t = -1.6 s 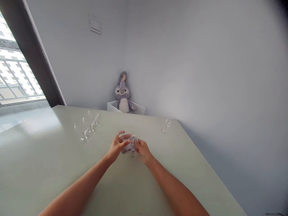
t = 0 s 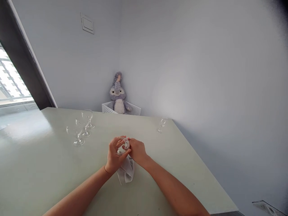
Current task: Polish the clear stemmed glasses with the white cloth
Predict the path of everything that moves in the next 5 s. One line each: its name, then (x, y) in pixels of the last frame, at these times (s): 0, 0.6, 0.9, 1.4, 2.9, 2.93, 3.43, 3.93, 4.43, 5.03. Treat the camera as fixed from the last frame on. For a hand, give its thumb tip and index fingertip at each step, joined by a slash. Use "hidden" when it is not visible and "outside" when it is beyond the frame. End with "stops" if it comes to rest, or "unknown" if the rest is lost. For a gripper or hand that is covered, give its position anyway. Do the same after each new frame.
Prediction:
white cloth: (126, 171) (126, 171) (126, 171) (126, 171) (136, 157) (135, 158) (143, 151) (134, 162) (133, 159) (140, 154)
clear stemmed glass: (123, 145) (154, 124) stops
clear stemmed glass: (75, 136) (75, 136) (75, 136) (75, 136) (76, 133) (76, 133) (103, 137) (123, 138) (122, 145) (134, 147)
left hand: (128, 148)/(118, 138) (129, 149)/(130, 143) (129, 149)/(130, 144) (125, 144)/(125, 141) (74, 139)/(76, 138) (74, 139)/(75, 138) (97, 140)/(97, 137) (114, 139)/(113, 139) (120, 143)/(118, 142) (126, 151)/(123, 143)
right hand: (126, 146)/(124, 143) (151, 128)/(151, 130) (152, 127)/(152, 129) (149, 135)/(149, 137) (141, 149)/(139, 147) (142, 148)/(139, 147) (150, 141)/(146, 141) (147, 145)/(148, 149) (133, 152)/(132, 144) (138, 153)/(137, 152)

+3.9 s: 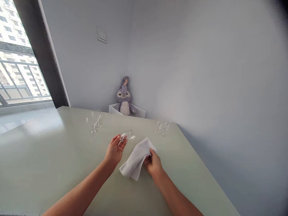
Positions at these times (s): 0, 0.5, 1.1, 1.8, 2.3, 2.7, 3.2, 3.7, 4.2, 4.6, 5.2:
white cloth: (137, 160) (136, 155) (142, 152) (139, 161) (138, 162) (144, 162) (146, 154) (138, 149) (141, 141) (132, 148) (133, 153)
clear stemmed glass: (127, 136) (126, 142) (138, 145) (140, 150) (140, 154) (143, 154) (140, 158) (136, 153) (139, 145) (136, 141) (128, 144)
left hand: (119, 137)/(118, 137) (124, 141)/(123, 140) (129, 149)/(127, 141) (133, 153)/(134, 150) (133, 157)/(135, 153) (139, 156)/(138, 154) (133, 160)/(132, 166) (132, 155)/(131, 160) (133, 152)/(135, 146) (129, 151)/(133, 142) (129, 142)/(132, 140)
right hand: (150, 145)/(150, 150) (136, 150)/(136, 142) (141, 152)/(140, 151) (142, 160)/(136, 152) (139, 165)/(136, 164) (148, 158)/(146, 158) (153, 159)/(145, 160) (138, 161)/(136, 147) (145, 133)/(143, 137) (133, 147)/(129, 146) (133, 151)/(132, 157)

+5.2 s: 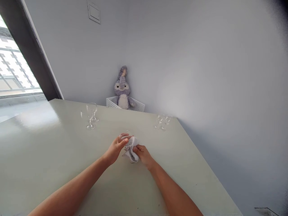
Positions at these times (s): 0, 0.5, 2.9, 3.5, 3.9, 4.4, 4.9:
white cloth: (132, 150) (125, 147) (129, 163) (126, 164) (127, 163) (133, 158) (143, 163)
clear stemmed glass: (126, 142) (120, 141) (152, 119) stops
clear stemmed glass: (87, 119) (87, 119) (87, 119) (87, 119) (87, 119) (92, 120) (126, 132)
left hand: (128, 139)/(131, 136) (122, 136)/(120, 133) (120, 135)/(118, 130) (87, 127)/(76, 127) (94, 122)/(83, 118) (98, 125)/(93, 122) (127, 137)/(121, 125)
right hand: (133, 148)/(131, 153) (127, 152)/(128, 141) (150, 125)/(150, 124) (126, 177)/(125, 164) (130, 169)/(132, 165) (139, 151)/(135, 154) (150, 140)/(149, 140)

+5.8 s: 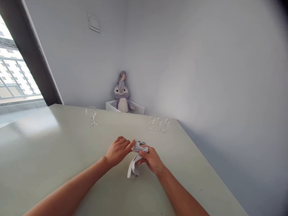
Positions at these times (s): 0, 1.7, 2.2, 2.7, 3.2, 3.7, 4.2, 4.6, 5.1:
white cloth: (137, 158) (142, 145) (138, 144) (145, 145) (140, 150) (134, 153) (134, 148) (142, 147) (134, 155)
clear stemmed glass: (139, 146) (135, 151) (133, 145) (142, 148) (143, 142) (133, 148) (122, 140) (133, 151) (123, 142)
left hand: (132, 149)/(136, 142) (132, 153)/(126, 159) (128, 146)/(126, 150) (136, 152)/(138, 144) (134, 152)/(138, 140) (134, 144)/(133, 138) (124, 135)/(120, 134) (140, 157)/(134, 142) (132, 148)/(123, 136)
right hand: (139, 152)/(136, 148) (144, 155)/(135, 155) (137, 158)/(132, 149) (153, 139)/(149, 142) (142, 149)/(138, 143) (135, 153)/(135, 155) (135, 156)/(136, 144) (138, 152)/(137, 144) (133, 156)/(132, 152)

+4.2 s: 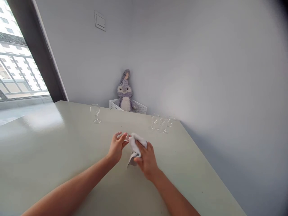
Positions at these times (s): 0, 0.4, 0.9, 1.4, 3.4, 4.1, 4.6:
white cloth: (136, 147) (144, 146) (136, 154) (129, 177) (118, 173) (147, 154) (134, 155)
clear stemmed glass: (124, 139) (135, 150) (126, 141) (132, 144) (156, 126) stops
clear stemmed glass: (95, 113) (95, 113) (95, 113) (95, 113) (95, 113) (124, 128) (136, 143)
left hand: (126, 134)/(123, 133) (142, 155)/(136, 141) (135, 147)/(126, 134) (138, 149)/(131, 134) (102, 116)/(90, 113) (125, 133)/(122, 126) (134, 147)/(136, 136)
right hand: (137, 155)/(138, 143) (140, 151)/(139, 143) (135, 154)/(134, 151) (136, 147)/(134, 145) (124, 173)/(119, 169) (151, 138)/(148, 139) (133, 152)/(133, 152)

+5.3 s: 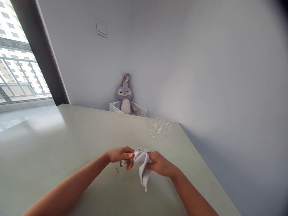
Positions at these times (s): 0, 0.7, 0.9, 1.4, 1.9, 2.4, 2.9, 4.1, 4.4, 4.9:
white cloth: (143, 166) (147, 175) (151, 158) (141, 152) (144, 141) (140, 150) (141, 149) (133, 169) (136, 169) (136, 169)
clear stemmed glass: (135, 158) (142, 182) (143, 167) (138, 160) (142, 142) (143, 140) (132, 141) (130, 140) (131, 141) (164, 145)
left hand: (134, 155)/(132, 164) (134, 174)/(126, 183) (135, 161)/(138, 175) (131, 160)/(129, 165) (134, 146)/(137, 141) (138, 149)/(143, 142) (134, 140)/(131, 136) (131, 140)/(127, 136) (132, 142)/(128, 137) (140, 156)/(142, 146)
right hand: (143, 166)/(142, 169) (151, 179)/(144, 186) (158, 161)/(148, 162) (140, 164)/(136, 158) (150, 137)/(144, 137) (141, 147)/(140, 148) (141, 149)/(141, 151) (136, 150)/(130, 158) (141, 150)/(139, 144) (152, 142)/(150, 141)

